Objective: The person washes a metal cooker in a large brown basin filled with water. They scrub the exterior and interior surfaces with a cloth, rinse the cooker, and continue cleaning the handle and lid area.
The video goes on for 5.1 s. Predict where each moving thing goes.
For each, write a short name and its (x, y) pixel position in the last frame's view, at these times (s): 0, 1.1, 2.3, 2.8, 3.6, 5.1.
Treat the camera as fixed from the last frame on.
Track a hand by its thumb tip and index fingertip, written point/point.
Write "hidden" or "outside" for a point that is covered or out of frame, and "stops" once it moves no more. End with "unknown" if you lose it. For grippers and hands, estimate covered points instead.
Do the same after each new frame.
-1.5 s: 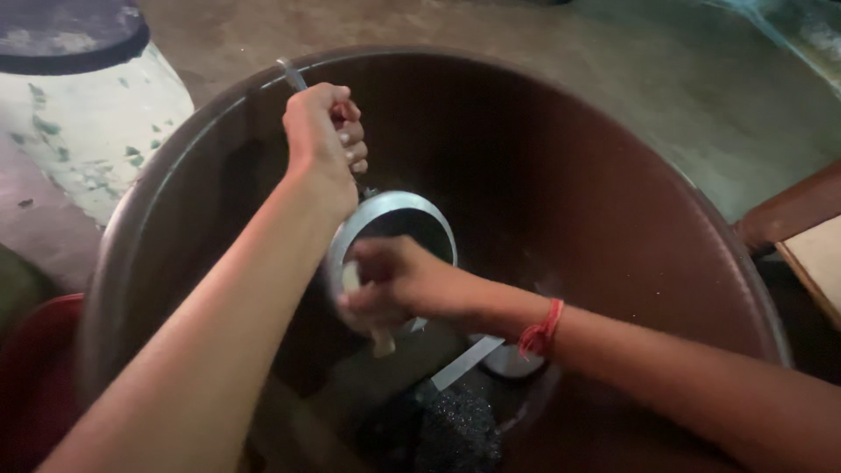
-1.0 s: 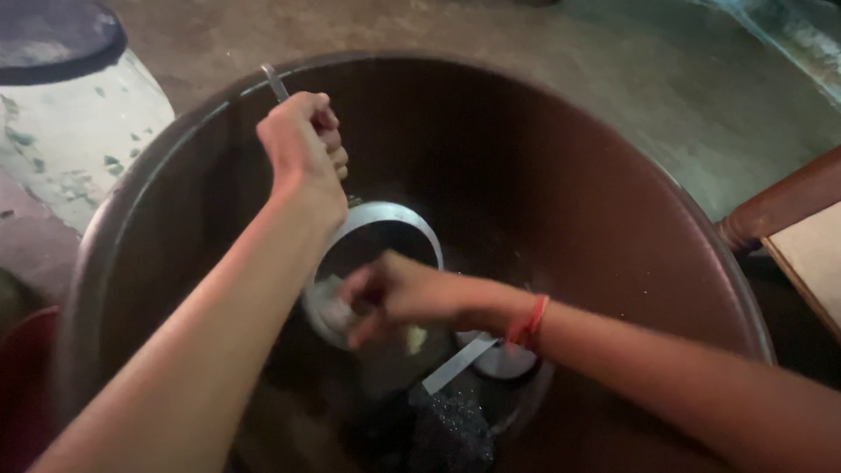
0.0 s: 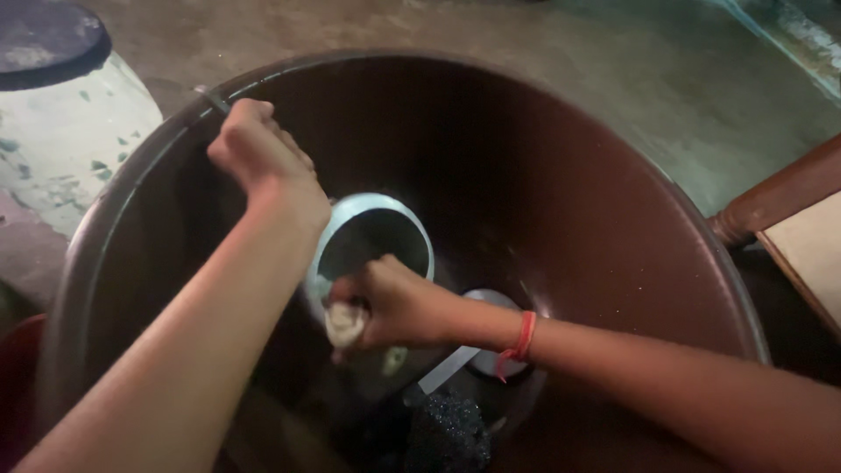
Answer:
small metal pressure cooker: (369, 260) (392, 285) (385, 273) (374, 290) (379, 304) (386, 306)
off-white washing cloth: (347, 323) (346, 334) (364, 292) (337, 336) (329, 336) (387, 348)
left hand: (265, 108)/(255, 138) (394, 98)/(357, 141) (334, 81)/(313, 136) (328, 86)/(316, 138) (369, 93)/(351, 145) (383, 88)/(357, 146)
right hand: (338, 360)/(340, 327) (373, 288)/(341, 265) (379, 328)/(344, 298) (336, 337)/(354, 338) (329, 335)/(329, 349) (367, 339)/(363, 325)

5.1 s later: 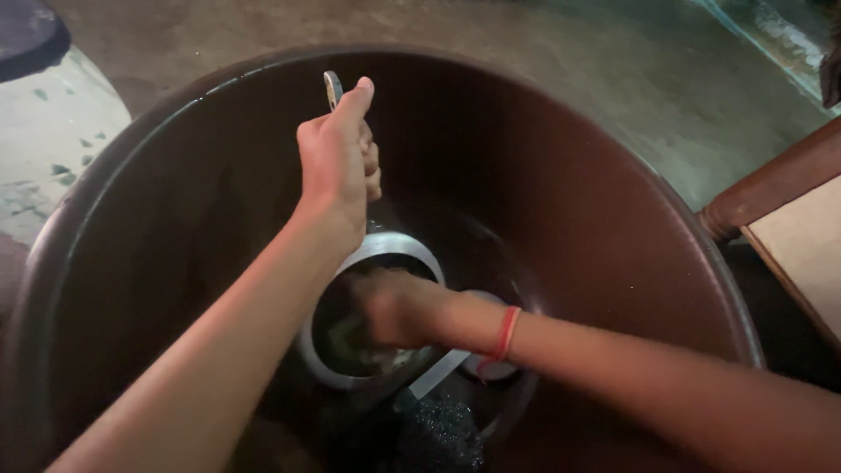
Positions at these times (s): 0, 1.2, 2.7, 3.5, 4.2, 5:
small metal pressure cooker: (371, 307) (371, 302) (366, 313) (379, 285) (400, 287) (388, 282)
off-white washing cloth: (374, 349) hidden (343, 362) (405, 185) (467, 151) (469, 167)
left hand: (363, 81)/(338, 142) (348, 71)/(334, 139) (321, 85)/(344, 137) (413, 115)/(418, 126) (469, 136)/(474, 154) (439, 76)/(491, 119)
right hand: (353, 342)/(349, 327) (375, 324)/(362, 308) (318, 332)/(325, 348) (419, 126)/(358, 153) (504, 63)/(484, 124) (473, 64)/(455, 105)

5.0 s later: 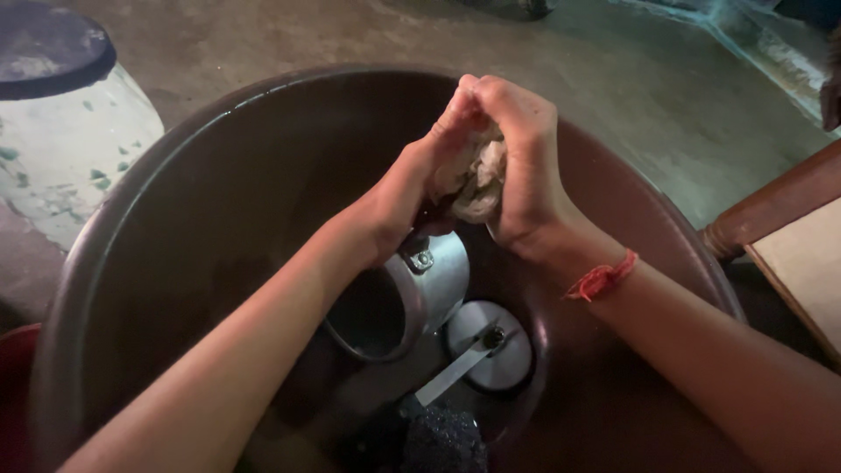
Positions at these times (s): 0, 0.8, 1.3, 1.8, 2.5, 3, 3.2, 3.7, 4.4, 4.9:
small metal pressure cooker: (398, 289) (395, 280) (384, 277) (393, 283) (392, 280) (392, 281) (391, 285) (393, 272) stops
off-white washing cloth: (478, 181) (463, 160) hidden hidden hidden (435, 208) (423, 208) (452, 267) (450, 248) (450, 290)
left hand: (451, 96)/(499, 136) (439, 91)/(498, 143) (429, 91)/(437, 139) (452, 95)/(450, 171) (451, 88)/(452, 171) (438, 87)/(446, 174) (444, 90)/(459, 173) (462, 146)/(471, 178) (445, 166)/(444, 184) (442, 146)/(455, 165)
right hand: (484, 86)/(466, 123) (490, 102)/(471, 129) (394, 208)/(400, 217) (423, 213)/(417, 214) (437, 207)/(428, 221) (423, 200)/(420, 217) (406, 207)/(409, 220) (420, 213)/(420, 206) (420, 190)/(408, 199) (413, 182)/(417, 220)

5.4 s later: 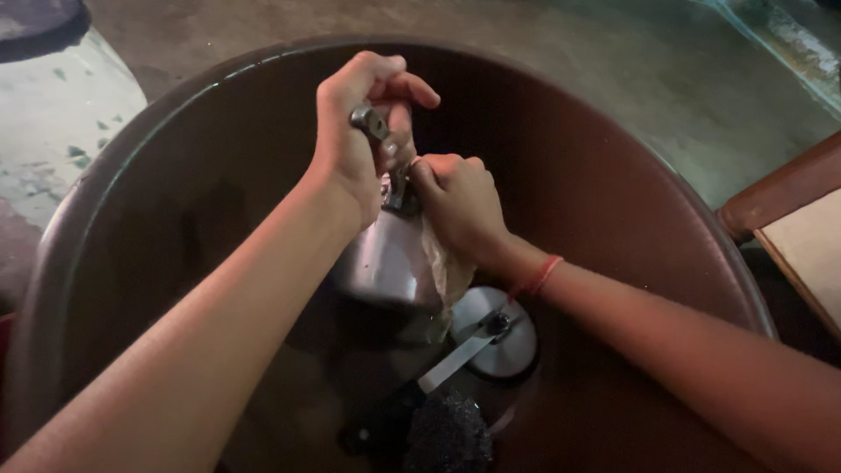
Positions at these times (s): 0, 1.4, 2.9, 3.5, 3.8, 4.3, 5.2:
small metal pressure cooker: (392, 247) (398, 232) (396, 225) (382, 230) (385, 230) (395, 241) (383, 252)
off-white washing cloth: (445, 263) (485, 224) (456, 185) (409, 211) (423, 212) (459, 189) (399, 196)
left hand: (392, 62)/(424, 103) (373, 56)/(386, 100) (403, 72)/(394, 107) (393, 82)/(385, 113) (393, 99)/(396, 118) (427, 141)/(434, 162) (230, 59)/(319, 77)
right hand: (415, 160)/(413, 184) (393, 212)/(407, 165) (449, 137)/(443, 123) (400, 187)/(409, 144) (438, 181)/(423, 158) (442, 155)/(429, 173) (368, 204)/(418, 210)

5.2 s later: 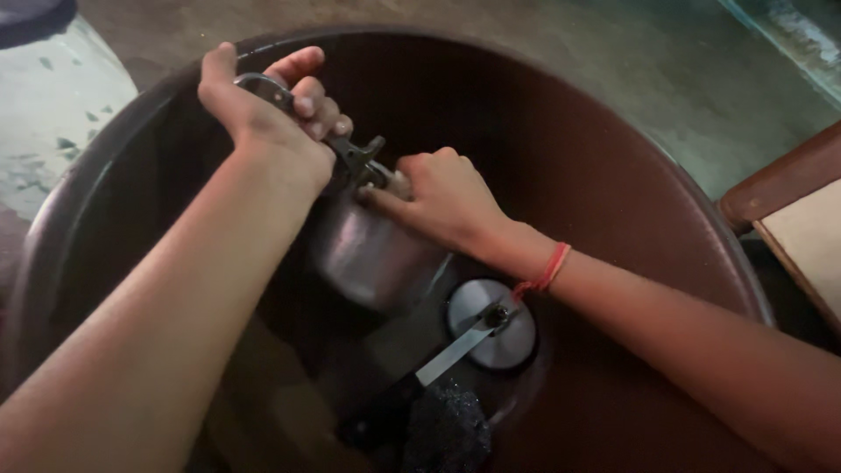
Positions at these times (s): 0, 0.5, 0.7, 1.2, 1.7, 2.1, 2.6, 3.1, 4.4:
small metal pressure cooker: (381, 243) (373, 245) (365, 245) (379, 285) (371, 280) (388, 280) (394, 269) (391, 274) (403, 273)
off-white washing cloth: (397, 187) (405, 185) (391, 253) (338, 342) (326, 361) (361, 284) (379, 305) (369, 312) (384, 299)
left hand: (223, 46)/(314, 65) (237, 48)/(319, 60) (220, 45)/(319, 60) (337, 26)/(381, 86) (325, 27)/(366, 78) (324, 25)/(366, 79) (324, 23)/(364, 78) (327, 21)/(365, 79) (431, 184)/(397, 190)
right hand: (365, 194)/(417, 201) (385, 166)/(403, 208) (390, 178)/(372, 233) (330, 383)/(331, 317) (362, 372)/(355, 360) (343, 287)/(346, 270) (382, 275)/(384, 243) (384, 290)/(379, 291) (402, 331)/(360, 297)

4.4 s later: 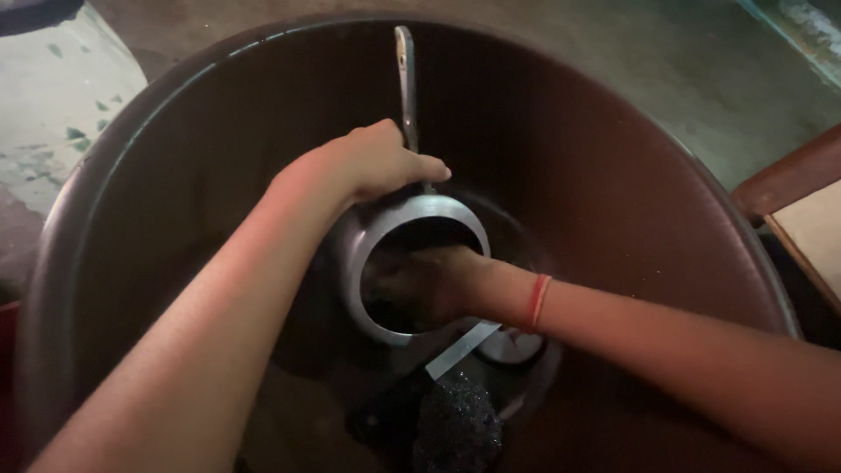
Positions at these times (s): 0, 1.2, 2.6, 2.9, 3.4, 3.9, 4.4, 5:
small metal pressure cooker: (413, 265) (406, 264) (409, 258) (404, 260) (395, 259) (399, 273) (386, 263) (393, 259)
left hand: (442, 175)/(406, 181) (439, 172)/(413, 184) (435, 164)/(401, 180) (427, 167)/(394, 180) (448, 163)/(421, 180) (459, 181)/(433, 201) (375, 202)/(432, 171) (376, 207)/(429, 187)
right hand: (410, 324)/(367, 290) (367, 337)/(386, 332) (369, 340)/(384, 333) (400, 340)/(406, 331) (383, 347)/(380, 333) (389, 349)/(390, 345) (383, 343)/(397, 336) (375, 338)/(382, 332)

